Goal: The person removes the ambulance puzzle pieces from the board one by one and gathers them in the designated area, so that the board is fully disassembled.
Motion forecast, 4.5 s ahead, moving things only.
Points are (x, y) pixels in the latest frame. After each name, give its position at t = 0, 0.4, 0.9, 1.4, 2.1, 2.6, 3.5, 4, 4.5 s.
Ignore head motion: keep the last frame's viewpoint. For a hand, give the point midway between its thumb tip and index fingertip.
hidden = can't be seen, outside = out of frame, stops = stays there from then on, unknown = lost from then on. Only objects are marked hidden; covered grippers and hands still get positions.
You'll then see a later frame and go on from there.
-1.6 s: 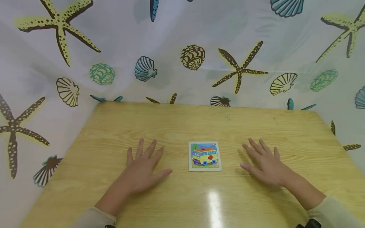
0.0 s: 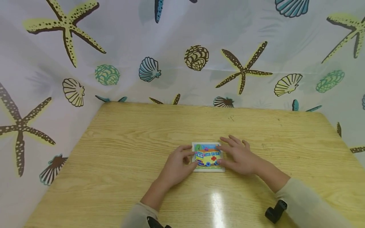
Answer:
puzzle piece with green tree: (199, 148) (199, 148) (199, 148) (199, 148) (199, 148) (199, 148) (201, 147) (201, 148) (208, 144)
right hand: (204, 150) (199, 150) (191, 148) (187, 147) (185, 147) (185, 146) (189, 144) (190, 141) (198, 137)

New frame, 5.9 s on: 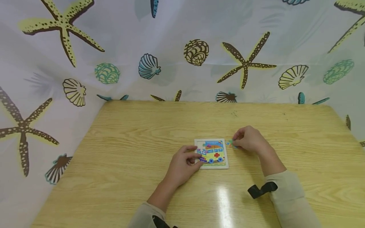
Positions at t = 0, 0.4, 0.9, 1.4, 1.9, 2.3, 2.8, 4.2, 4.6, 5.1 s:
puzzle piece with blue sky and siren: (210, 145) (210, 145) (210, 145) (210, 145) (210, 145) (216, 144) (228, 142) (245, 144) stops
right hand: (219, 139) (210, 138) (202, 143) (202, 144) (203, 143) (208, 142) (219, 140) (235, 143) (227, 142) (206, 145)

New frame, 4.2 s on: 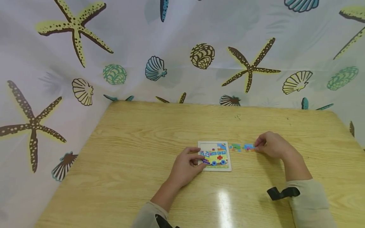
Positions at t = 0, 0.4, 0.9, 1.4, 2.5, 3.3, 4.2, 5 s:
blue and orange corner puzzle piece: (222, 147) (222, 147) (222, 147) (222, 147) (225, 145) (244, 142) (265, 146) (266, 149)
right hand: (238, 145) (231, 145) (209, 147) (205, 149) (212, 141) (229, 138) (247, 141) (248, 144)

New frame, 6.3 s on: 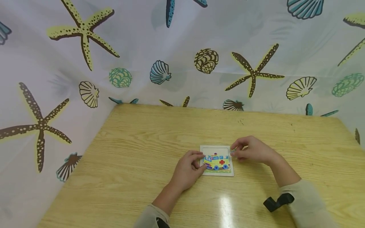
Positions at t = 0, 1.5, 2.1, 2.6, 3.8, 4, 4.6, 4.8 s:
puzzle piece with ambulance windshield: (208, 159) (209, 158) (210, 158) (208, 158) (226, 154) (232, 154) (239, 160) (238, 162)
right hand: (217, 149) (198, 154) (199, 154) (199, 153) (215, 148) (220, 149) (225, 155) (225, 156)

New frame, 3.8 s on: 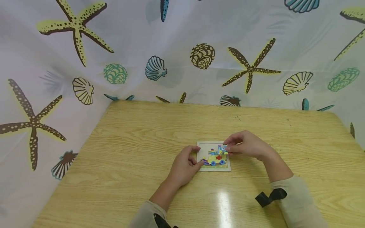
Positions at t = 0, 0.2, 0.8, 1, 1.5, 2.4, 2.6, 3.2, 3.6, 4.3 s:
puzzle piece with ambulance windshield: (222, 150) (229, 151) (235, 156) (234, 158) stops
yellow center puzzle piece with window: (213, 155) (213, 155) (213, 155) (213, 155) (213, 155) (213, 155) (213, 155) (214, 155) (216, 153) (226, 152)
right hand: (212, 144) (216, 146) (222, 152) (221, 153) (220, 154) (200, 150) (199, 151) (201, 148) (204, 146) (213, 147)

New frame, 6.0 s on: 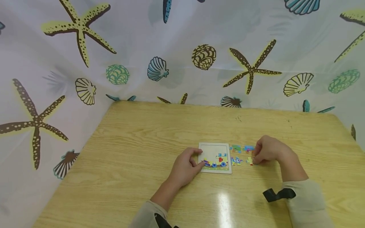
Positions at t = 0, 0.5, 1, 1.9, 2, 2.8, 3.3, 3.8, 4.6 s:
puzzle piece with red cross: (222, 158) (222, 158) (222, 157) (223, 157) (223, 157) (235, 154) (254, 154) (264, 157) (274, 161)
right hand: (238, 155) (215, 148) (211, 155) (212, 153) (212, 153) (220, 147) (235, 148) (245, 151) (254, 156)

